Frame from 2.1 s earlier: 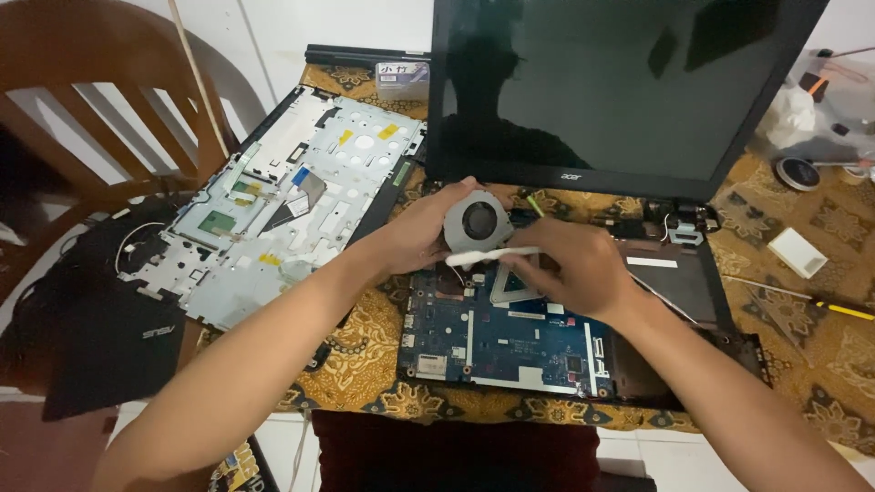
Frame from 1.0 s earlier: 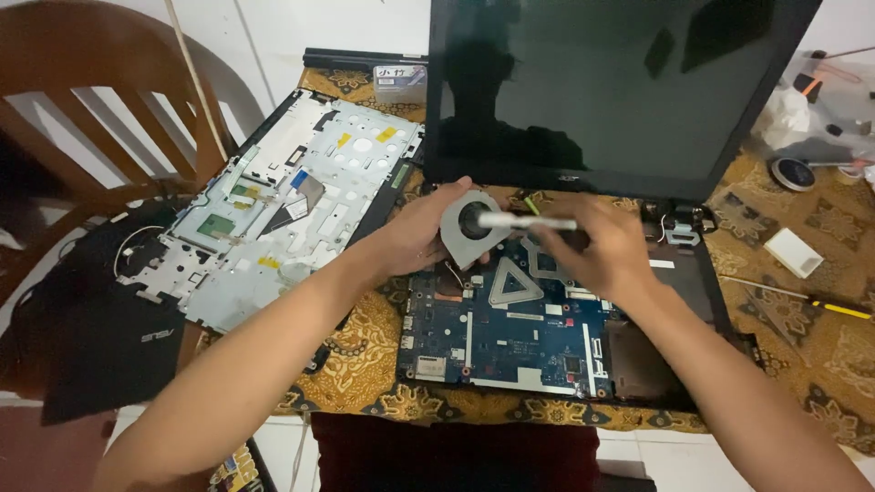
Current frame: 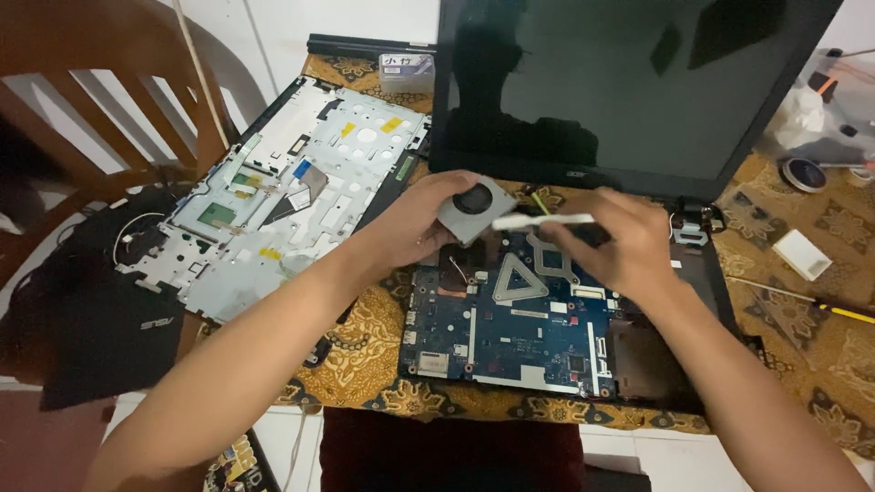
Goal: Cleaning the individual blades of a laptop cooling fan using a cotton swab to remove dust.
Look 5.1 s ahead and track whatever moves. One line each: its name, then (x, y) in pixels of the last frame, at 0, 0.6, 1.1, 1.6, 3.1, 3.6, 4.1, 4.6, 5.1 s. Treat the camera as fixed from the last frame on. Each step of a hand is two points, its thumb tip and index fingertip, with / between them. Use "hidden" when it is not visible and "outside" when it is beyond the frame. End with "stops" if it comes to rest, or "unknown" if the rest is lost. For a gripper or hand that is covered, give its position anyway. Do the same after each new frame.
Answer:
silver laptop cooling fan: (473, 205) (466, 201) (469, 177) (494, 222) (472, 204) (473, 210) stops
white toothbrush: (543, 220) (543, 212) (548, 207) (553, 217) (501, 222) (497, 225) (487, 238) (496, 226) (503, 208)
left hand: (472, 178)/(485, 173) (470, 167)/(483, 190) (485, 208)/(478, 158) (492, 213)/(501, 218) (467, 154)/(507, 179) (473, 158)/(508, 191) stops
right hand: (550, 223)/(554, 214) (549, 216)/(558, 212) (552, 214)/(556, 204) (541, 230)/(541, 208) (527, 237)/(509, 233) (530, 238)/(513, 233) (528, 240)/(499, 240) (535, 238)/(507, 230) (543, 223)/(519, 216)

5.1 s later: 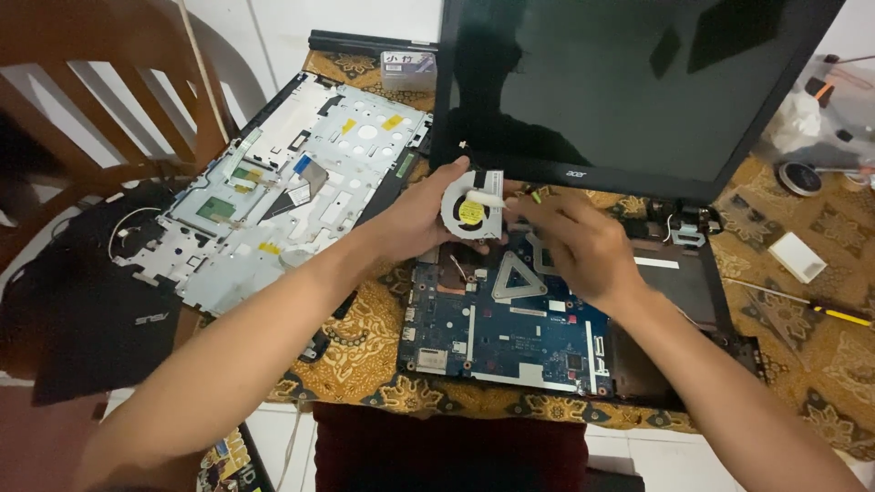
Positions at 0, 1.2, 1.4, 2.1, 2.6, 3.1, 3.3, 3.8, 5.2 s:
white toothbrush: (506, 205) (503, 203) (512, 192) (519, 189) (495, 221) (488, 235) (496, 221) (490, 233) (499, 223)
right hand: (545, 220)/(522, 213) (542, 222)/(517, 209) (545, 216)/(524, 205) (552, 210)/(532, 197) (526, 233)/(504, 229) (527, 244)/(504, 238) (531, 237)/(512, 234) (524, 240)/(505, 238) (534, 238)/(512, 231)

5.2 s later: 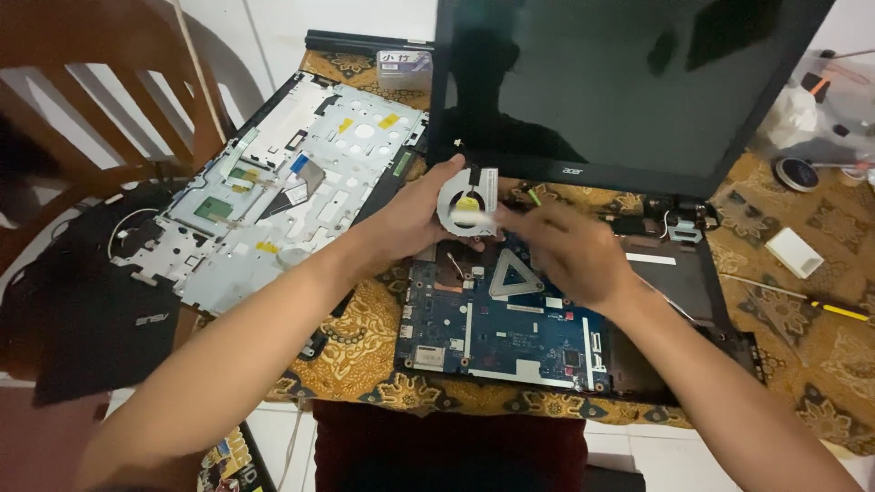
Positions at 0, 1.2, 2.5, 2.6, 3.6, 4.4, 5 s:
white toothbrush: (495, 220) (510, 203) (509, 200) (509, 199) (492, 221) (498, 204) (496, 211)
right hand: (531, 235)/(509, 228) (548, 219)/(524, 210) (547, 216)/(522, 204) (545, 215)/(519, 202) (530, 233)/(509, 231) (535, 220)/(513, 212) (532, 228)/(508, 218)

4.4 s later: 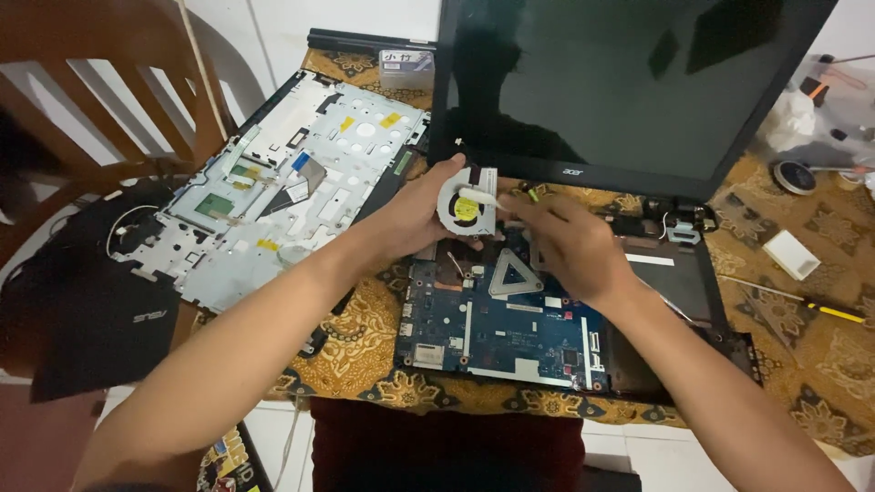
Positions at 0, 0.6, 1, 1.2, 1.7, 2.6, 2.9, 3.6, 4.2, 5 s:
white toothbrush: (499, 204) (496, 211) (521, 184) (499, 213) (514, 192) (507, 207) (494, 223) (501, 221) (494, 231) (510, 206)
right hand: (535, 220)/(514, 212) (533, 228)/(509, 218) (554, 211)/(531, 191) (535, 233)/(515, 222) (546, 210)/(519, 192) (540, 226)/(514, 213) (533, 235)/(506, 223) (539, 231)/(517, 225) (534, 241)/(511, 234) (545, 225)/(525, 219)

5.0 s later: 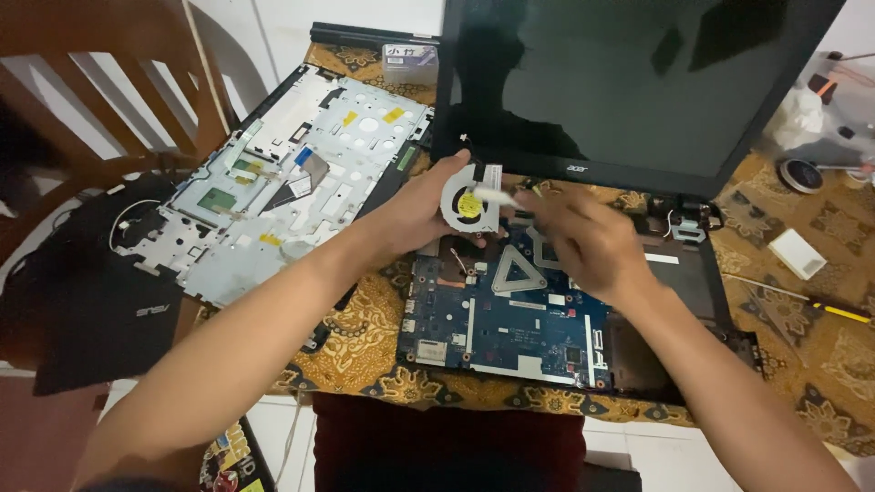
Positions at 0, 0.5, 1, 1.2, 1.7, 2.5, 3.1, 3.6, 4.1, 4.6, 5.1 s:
white toothbrush: (514, 202) (512, 199) (492, 222) (510, 197) (480, 232) (490, 221) (490, 231) (523, 180) (499, 217) (501, 211) (517, 188)
right hand: (549, 222)/(529, 216) (552, 213)/(528, 202) (533, 234)/(509, 226) (546, 215)/(529, 208) (523, 241)/(490, 236) (528, 233)/(508, 228) (530, 238)/(501, 227) (554, 208)/(537, 197) (537, 232)/(514, 227) (538, 229)/(519, 221) (548, 208)/(525, 190)

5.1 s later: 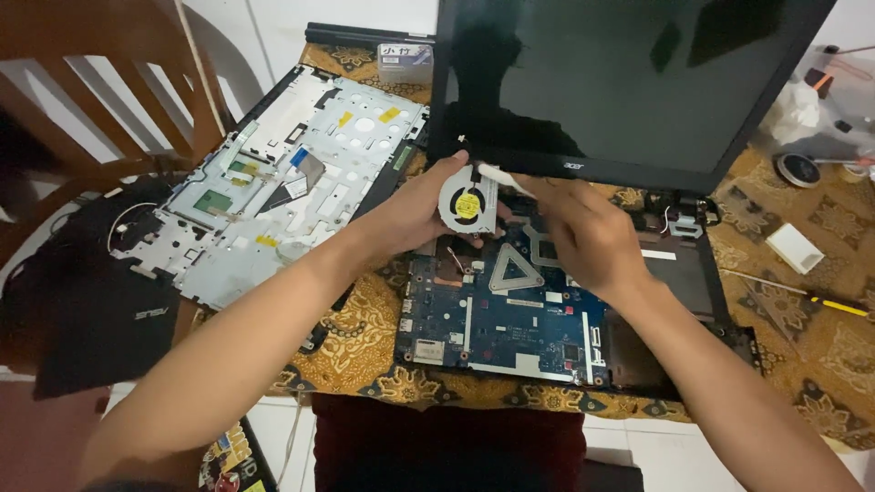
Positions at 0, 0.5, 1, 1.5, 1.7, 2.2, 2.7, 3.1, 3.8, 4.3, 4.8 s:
white toothbrush: (514, 184) (510, 199) (490, 230) (513, 195) (502, 215) (513, 197) (498, 220) (526, 187) (505, 200) stops
left hand: (469, 150)/(505, 187) (470, 146)/(510, 188) (469, 145)/(504, 185) (467, 148)/(505, 186) (464, 146)/(504, 184) (465, 147)/(504, 185) (466, 146)/(509, 185) (467, 149)/(504, 185) (468, 150)/(498, 179) (470, 145)/(503, 180) (479, 153)/(494, 165)
right hand: (545, 205)/(522, 187) (538, 214)/(520, 208) (526, 238)/(505, 235) (545, 214)/(533, 209) (537, 224)/(525, 227) (539, 205)/(530, 190) (525, 224)/(512, 214) (550, 204)/(541, 190) (537, 220)/(522, 219) (540, 214)/(521, 207) (538, 218)/(520, 211)

